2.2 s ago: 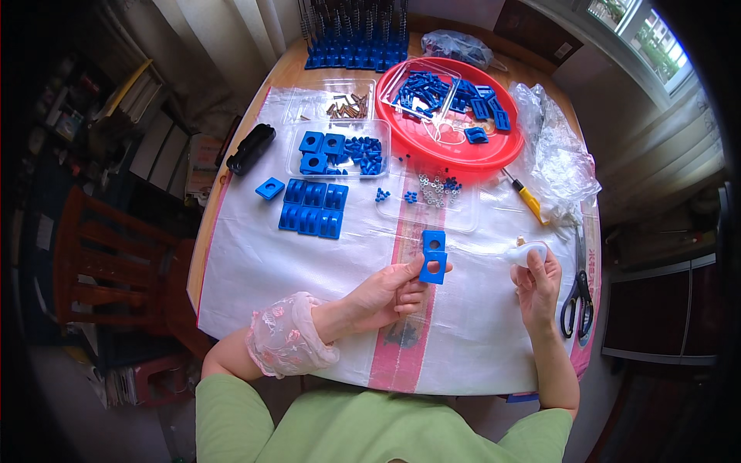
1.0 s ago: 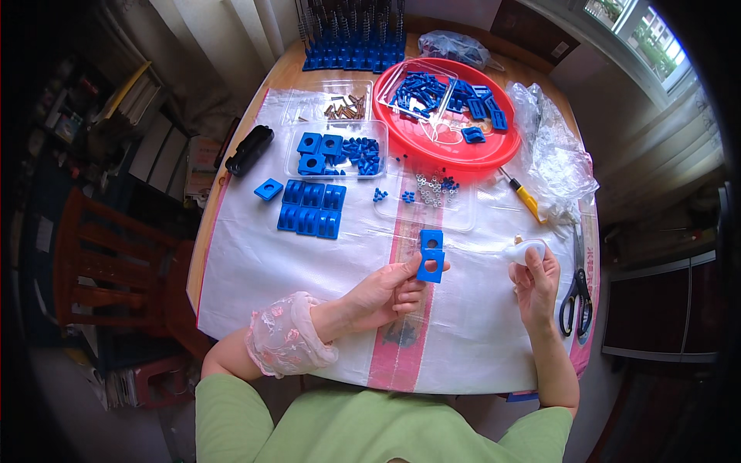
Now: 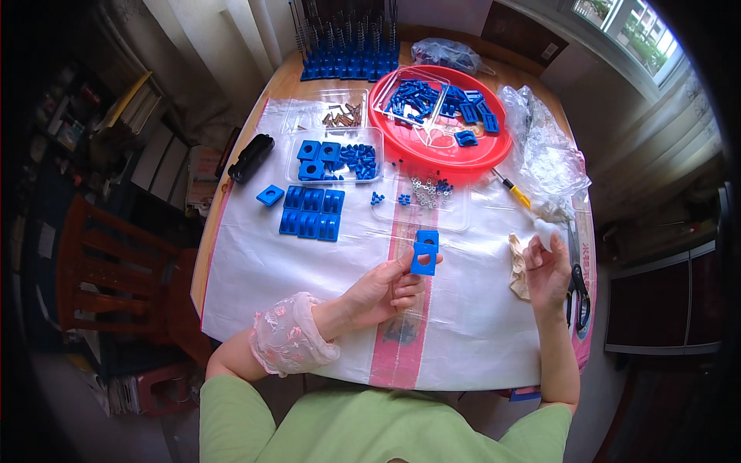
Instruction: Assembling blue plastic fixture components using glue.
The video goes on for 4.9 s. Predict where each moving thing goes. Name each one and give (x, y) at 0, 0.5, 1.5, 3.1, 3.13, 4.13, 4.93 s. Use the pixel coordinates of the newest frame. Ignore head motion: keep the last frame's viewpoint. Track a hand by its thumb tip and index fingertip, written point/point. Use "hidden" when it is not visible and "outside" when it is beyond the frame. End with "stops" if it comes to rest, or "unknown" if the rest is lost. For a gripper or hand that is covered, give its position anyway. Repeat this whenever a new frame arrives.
blue square plate with round hole: (424, 259) (422, 254) (420, 255) (414, 245) (414, 245) (456, 281) (433, 282)
small white glue bottle: (548, 235) (568, 222) (499, 205) stops
left hand: (411, 246)/(440, 262) (407, 241)/(438, 256) (405, 242)/(436, 258) (391, 234)/(427, 242) (391, 234)/(427, 242) (434, 280)/(453, 273) (416, 275)/(444, 277)
right hand: (556, 233)/(547, 232) (561, 218)/(563, 210) (496, 212)/(498, 197) (414, 269)/(410, 227) (414, 269)/(410, 226) (479, 273)/(469, 247) (441, 299)/(446, 266)

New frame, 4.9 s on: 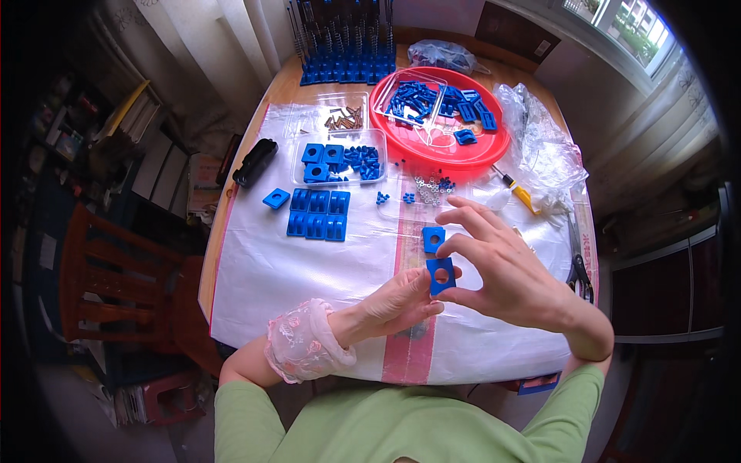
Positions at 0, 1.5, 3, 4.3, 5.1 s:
blue square plate with round hole: (441, 275) (465, 256) (431, 256) stops
blue ribbed plastic piece: (336, 228) (349, 232) (427, 261) stops
left hand: (425, 269)/(451, 271) (349, 237)/(334, 228) (418, 254)/(440, 251) stops
right hand: (451, 292)/(454, 259) (470, 272)/(473, 244) (440, 271)/(437, 240) stops

